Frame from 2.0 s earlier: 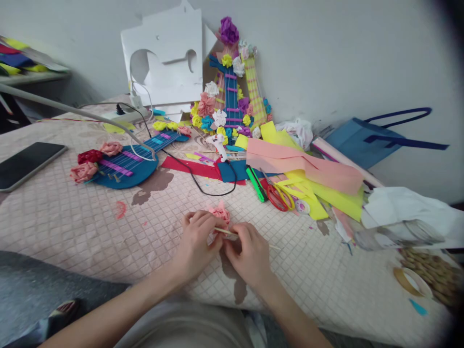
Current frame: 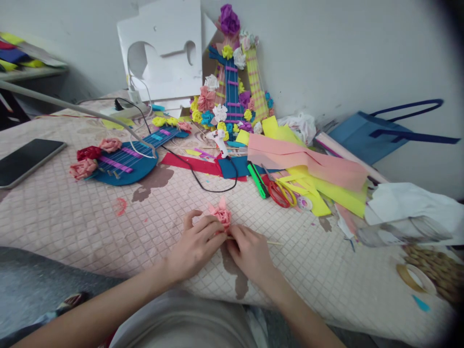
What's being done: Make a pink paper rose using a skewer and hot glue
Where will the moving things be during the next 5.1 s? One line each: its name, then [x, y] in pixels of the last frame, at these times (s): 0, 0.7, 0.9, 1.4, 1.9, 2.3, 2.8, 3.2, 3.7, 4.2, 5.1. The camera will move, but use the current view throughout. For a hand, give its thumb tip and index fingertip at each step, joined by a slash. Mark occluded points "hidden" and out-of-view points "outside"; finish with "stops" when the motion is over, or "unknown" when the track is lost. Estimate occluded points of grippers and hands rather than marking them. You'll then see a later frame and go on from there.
left hand: [223, 237]/[226, 241] [223, 238]/[227, 240] [222, 236]/[224, 238] [225, 239]/[229, 240] [217, 235]/[224, 234] [213, 234]/[221, 233] [226, 234]/[228, 237] [225, 233]/[227, 236] [225, 233]/[227, 236] [225, 234]/[228, 235] [218, 232]/[223, 234]
right hand: [232, 240]/[227, 239] [228, 239]/[229, 244] [229, 239]/[229, 244] [230, 238]/[227, 238] [232, 238]/[227, 238] [233, 237]/[227, 239] [231, 237]/[230, 239] [230, 236]/[228, 239] [231, 235]/[228, 239] [231, 235]/[229, 239] [260, 245]/[256, 248]

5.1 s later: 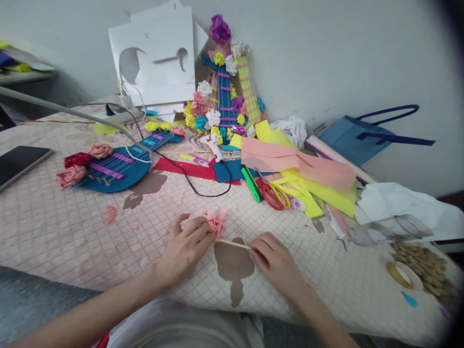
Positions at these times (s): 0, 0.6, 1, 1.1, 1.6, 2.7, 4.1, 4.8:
pink paper rose: [215, 225] [196, 214] [194, 215] [193, 216] [193, 217] [193, 215] [196, 216] [195, 210]
wooden skewer: [248, 247] [245, 191] [243, 192] [242, 192] [237, 194] stops
white hot glue gun: [212, 144] [212, 144] [210, 142] [209, 141] [241, 167] [216, 228] [228, 221] [234, 219]
left hand: [212, 238]/[218, 240] [190, 223]/[194, 228] [184, 226]/[192, 232] [184, 226]/[191, 231] [184, 226]/[192, 231] [187, 227]/[192, 229] [193, 228]/[194, 226] [197, 219]/[195, 198]
right hand: [255, 250]/[251, 253] [243, 188]/[243, 187] [213, 155]/[217, 152] [211, 152]/[214, 152] [242, 183]/[244, 189] [229, 243]/[236, 242] [238, 237]/[246, 237] [241, 235]/[244, 233]

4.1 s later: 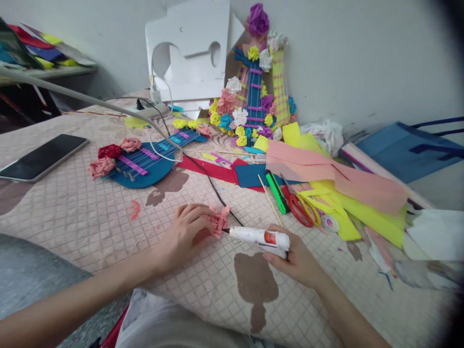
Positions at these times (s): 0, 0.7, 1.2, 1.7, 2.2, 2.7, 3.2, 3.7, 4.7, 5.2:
pink paper rose: [218, 222] [217, 215] [213, 212] stops
white hot glue gun: [260, 238] [266, 236] [277, 208] [240, 137] [234, 142] [238, 144] stops
left hand: [214, 235]/[216, 233] [218, 225]/[218, 202] [216, 220]/[214, 195] [210, 221]/[209, 193] [212, 222]/[211, 195] [213, 220]/[212, 195] [212, 220]/[212, 196] stops
right hand: [264, 253]/[273, 255] [267, 252]/[270, 249] [273, 222]/[269, 211] [237, 150]/[238, 148] [241, 149]/[243, 145] [229, 218]/[228, 198] [224, 224]/[221, 202] [222, 225]/[218, 203] [228, 221]/[224, 202] [239, 213]/[232, 203]

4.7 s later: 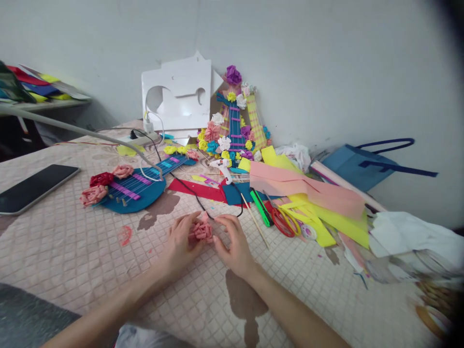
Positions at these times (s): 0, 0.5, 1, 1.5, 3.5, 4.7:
left hand: [202, 235]/[201, 214] [201, 236]/[201, 214] [210, 238]/[206, 217] [206, 237]/[206, 216] [210, 241]/[208, 218] [206, 240]/[208, 217]
right hand: [219, 237]/[214, 220] [228, 229]/[221, 220] [228, 223]/[222, 213] [218, 239]/[215, 221] [219, 175]/[220, 169] [217, 244]/[214, 222]

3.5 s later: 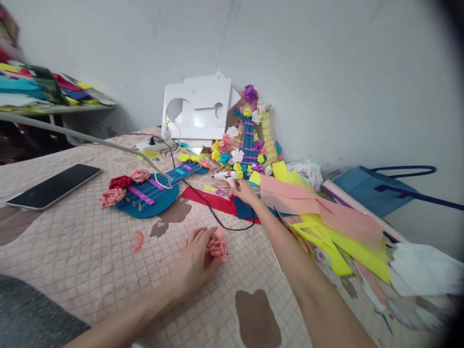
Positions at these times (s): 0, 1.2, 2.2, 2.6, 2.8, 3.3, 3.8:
wooden skewer: [276, 256] [276, 256] [276, 256] [276, 256] [276, 256] [276, 256] [268, 234]
left hand: [220, 256]/[220, 231] [216, 254]/[220, 231] [215, 253]/[220, 231] [206, 245]/[215, 229] [204, 244]/[212, 227] [203, 235]/[205, 225] [206, 250]/[204, 238]
right hand: [230, 187]/[232, 181] [227, 260]/[226, 237] [227, 259]/[224, 239] [228, 260]/[225, 238] [231, 256]/[229, 237] [267, 235]/[264, 229] [269, 236]/[266, 228]

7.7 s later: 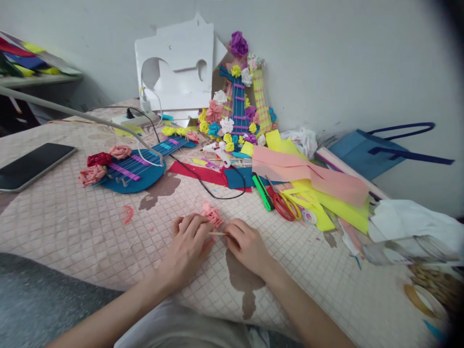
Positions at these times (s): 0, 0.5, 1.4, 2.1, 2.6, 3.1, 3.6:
left hand: [211, 236]/[215, 232] [212, 236]/[215, 237] [210, 234]/[213, 237] [211, 235]/[212, 242] [212, 237]/[216, 238] stops
right hand: [229, 237]/[222, 237] [227, 238]/[221, 237] [217, 239]/[216, 239] stops

